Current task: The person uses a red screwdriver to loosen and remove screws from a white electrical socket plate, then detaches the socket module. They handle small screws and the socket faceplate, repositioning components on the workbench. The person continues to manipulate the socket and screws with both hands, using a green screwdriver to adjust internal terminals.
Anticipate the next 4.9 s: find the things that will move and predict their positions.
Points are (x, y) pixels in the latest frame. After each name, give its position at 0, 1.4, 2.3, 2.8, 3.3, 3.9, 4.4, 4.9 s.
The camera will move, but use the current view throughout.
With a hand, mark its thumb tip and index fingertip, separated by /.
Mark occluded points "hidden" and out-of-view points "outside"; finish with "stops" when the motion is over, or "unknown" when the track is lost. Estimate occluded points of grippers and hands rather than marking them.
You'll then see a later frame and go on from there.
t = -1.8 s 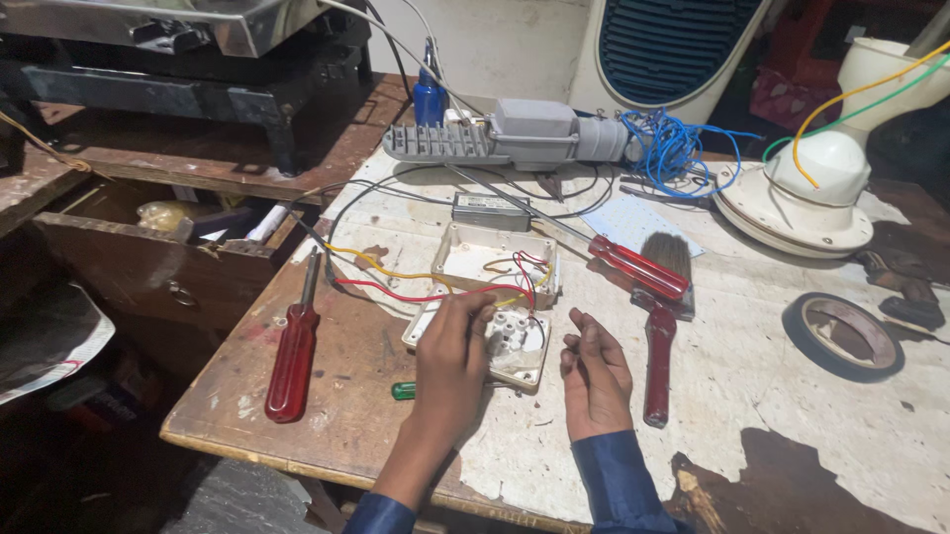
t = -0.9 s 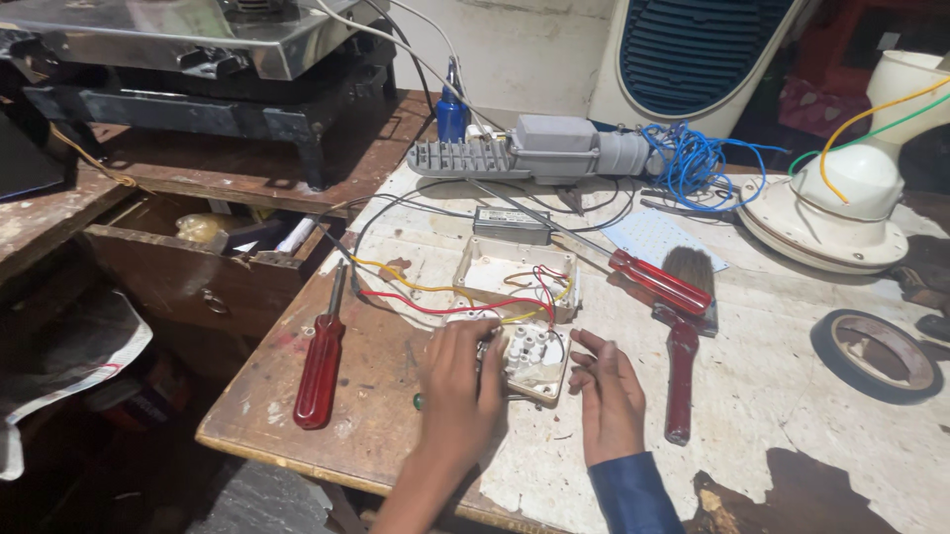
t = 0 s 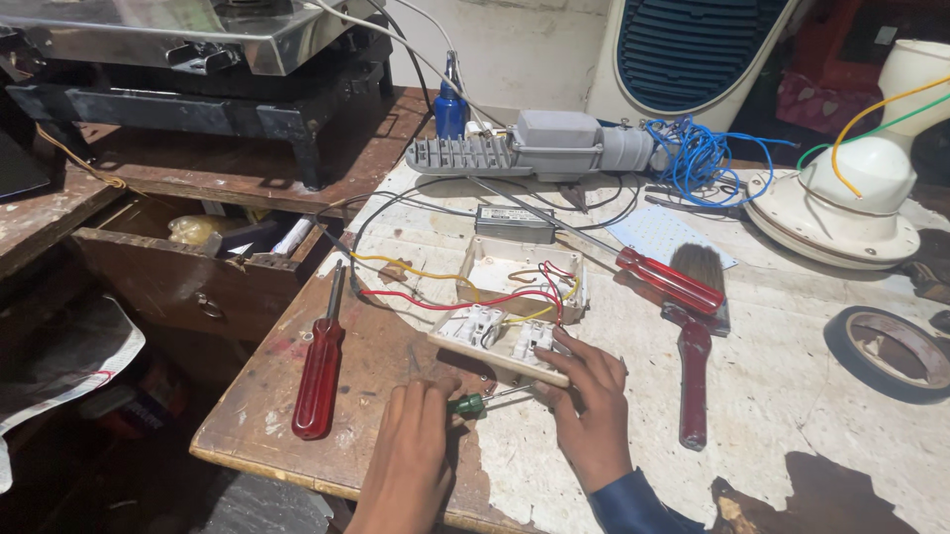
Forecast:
white electrical socket plate: (502, 343) (523, 299) (514, 306) (503, 319) (505, 316) (509, 310) (505, 309) (515, 305)
small green screwdriver: (475, 403) (486, 367) (416, 382) stops
large red-handled screwdriver: (322, 359) (322, 359) (322, 359) (325, 341) (324, 346) (482, 422) (479, 438) (476, 451)
left hand: (430, 449)/(452, 383) (492, 425)/(484, 378) (392, 391)/(365, 363) (329, 399)/(300, 356) (322, 375)/(263, 318) (475, 490)/(450, 435) (473, 505)/(454, 460) (475, 510)/(456, 473)
right hand: (548, 393)/(539, 355) (586, 301)/(575, 288) (579, 298)/(564, 288) (551, 328)/(561, 300) (555, 317)/(563, 300) (563, 304)/(557, 292) (557, 304)/(555, 280) (559, 289)/(566, 281)

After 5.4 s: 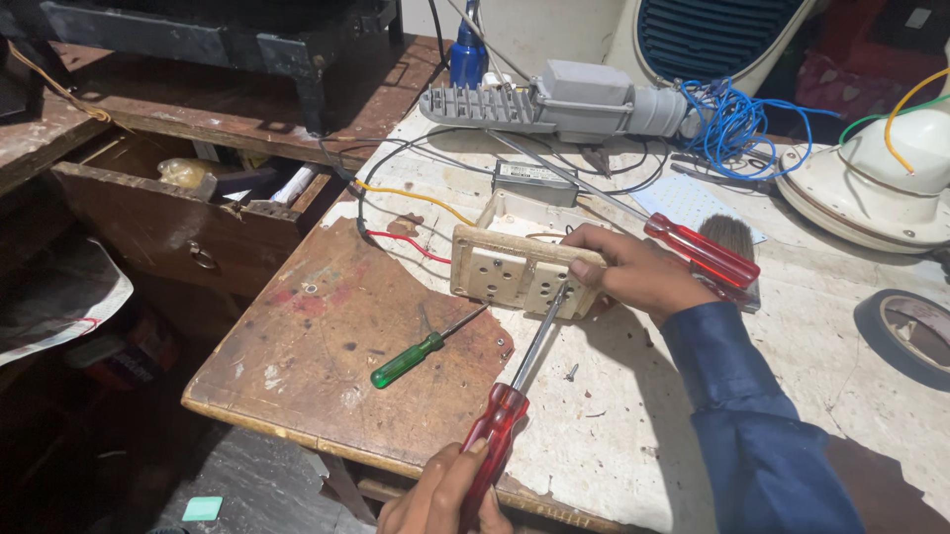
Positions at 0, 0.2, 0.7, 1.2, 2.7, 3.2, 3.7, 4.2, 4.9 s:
large red-handled screwdriver: (500, 415) (501, 412) (504, 396) (492, 406) (509, 417) (510, 417) (515, 415) (518, 411) (527, 408)
left hand: (484, 477)/(469, 442) (484, 473)/(467, 436) (484, 454)/(458, 420) (475, 461)/(448, 423) (497, 474)/(469, 442) (502, 479)/(473, 442) (506, 475)/(474, 443) (504, 469)/(486, 431) (536, 485)/(496, 468)
right hand: (570, 266)/(562, 264) (570, 267)/(557, 259) (557, 259)/(550, 258) (563, 253)/(578, 239) (578, 257)/(574, 256) (578, 259)/(576, 251) (578, 253)/(576, 254) (576, 248)/(575, 251) (575, 244)/(574, 247)

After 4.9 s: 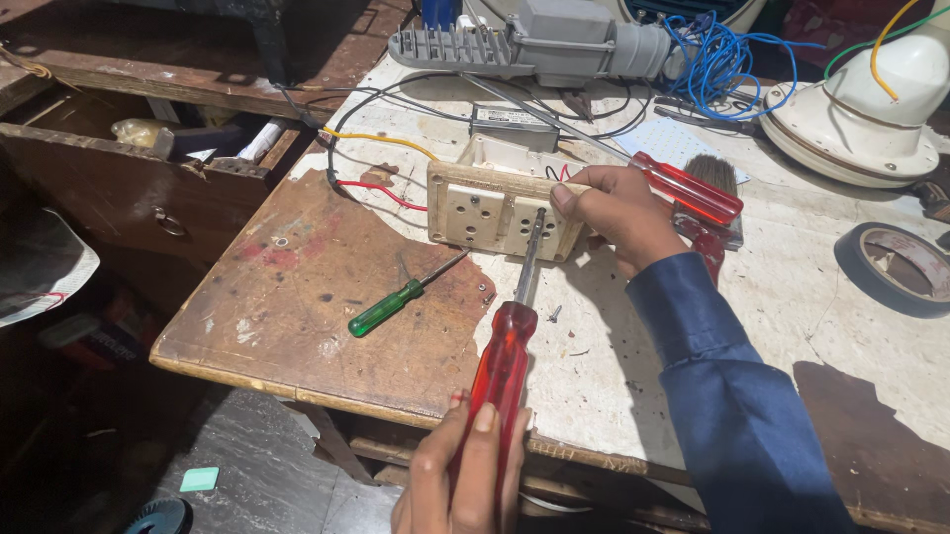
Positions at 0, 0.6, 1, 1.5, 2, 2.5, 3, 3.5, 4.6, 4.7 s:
large red-handled screwdriver: (509, 341) (520, 339) (516, 335) (519, 336) (503, 330) (481, 319) stops
left hand: (524, 429)/(484, 412) (525, 446)/(521, 400) (540, 424)/(493, 398) (554, 433)/(494, 405) (530, 390)/(437, 373) (502, 374)/(396, 343) (492, 401)/(423, 357) (483, 418)/(407, 379) (473, 403)/(395, 376) (484, 401)/(396, 367)

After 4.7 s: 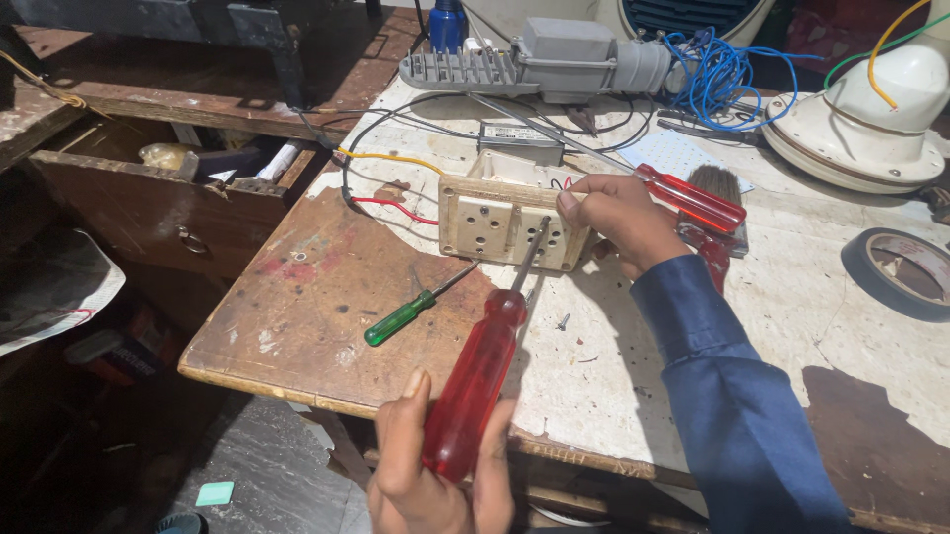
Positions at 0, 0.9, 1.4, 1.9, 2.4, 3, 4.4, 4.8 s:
large red-handled screwdriver: (496, 332) (472, 318) (450, 307) (461, 318) (459, 319) (503, 333) stops
left hand: (495, 408)/(409, 374) (468, 383)/(375, 335) (429, 360)/(363, 312) (446, 377)/(376, 325) (440, 382)/(358, 327) (492, 410)/(456, 383) (514, 396)/(437, 366) (511, 396)/(423, 369)

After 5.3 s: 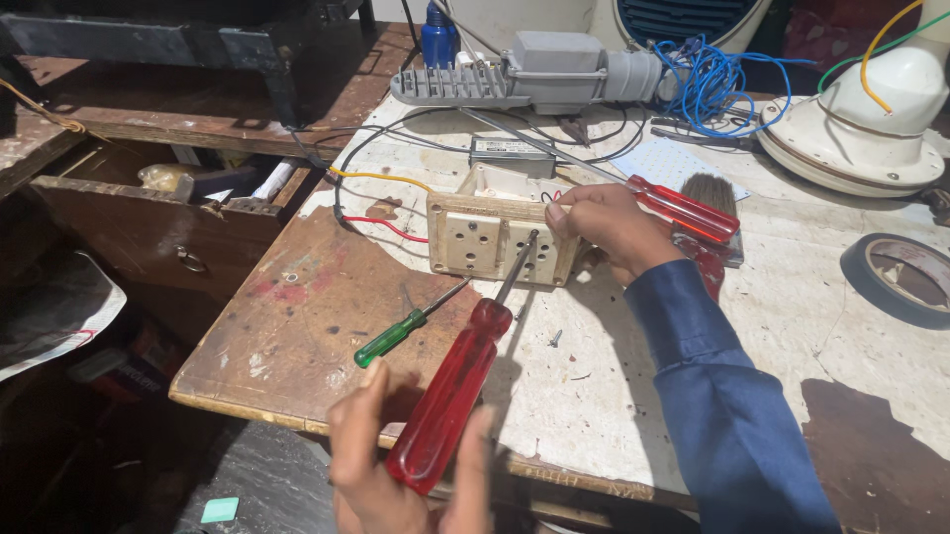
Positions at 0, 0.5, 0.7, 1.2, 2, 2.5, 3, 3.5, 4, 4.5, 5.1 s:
large red-handled screwdriver: (478, 343) (489, 346) (474, 350) (473, 350) (468, 360) (477, 367) (482, 369) (482, 370) (507, 368) (516, 344) (429, 301)
left hand: (479, 423)/(384, 379) (498, 443)/(451, 372) (483, 421)/(362, 371) (468, 450)/(455, 382) (435, 432)/(409, 377) (474, 415)/(435, 388) (475, 411)/(440, 395) (457, 410)/(451, 409) (515, 443)/(470, 410) (515, 430)/(537, 383) (392, 359)/(385, 308)

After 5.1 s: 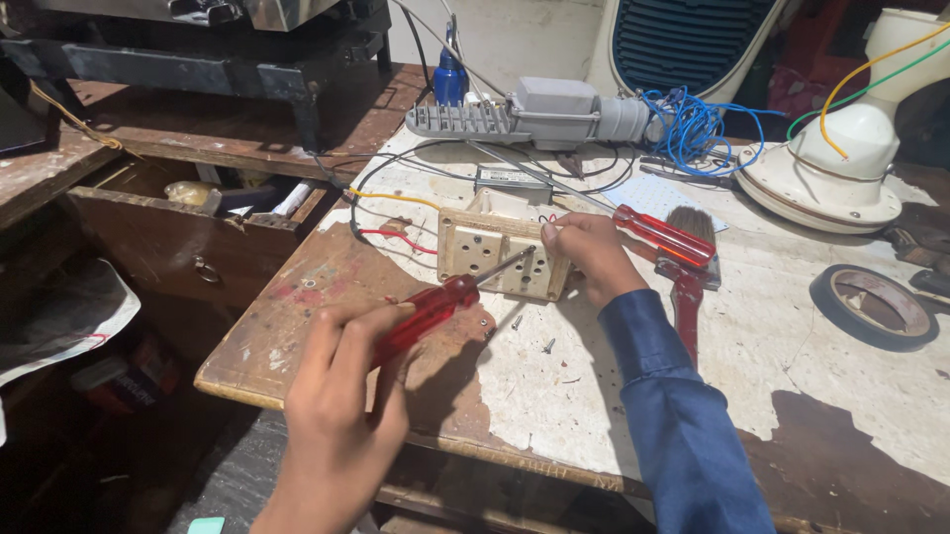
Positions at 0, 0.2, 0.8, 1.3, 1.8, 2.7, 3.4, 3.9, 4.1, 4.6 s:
large red-handled screwdriver: (433, 307) (423, 309) (398, 311) (416, 326) (418, 312) (425, 266) (441, 238) (457, 317) (458, 314) (466, 310)
left hand: (396, 360)/(394, 311) (384, 357)/(377, 312) (360, 323)/(326, 305) (392, 373)/(339, 311) (397, 338)/(343, 308) (412, 254)/(369, 214) (435, 238)/(391, 206) (448, 347)/(415, 323) (458, 354)/(414, 306) (476, 343)/(419, 292)

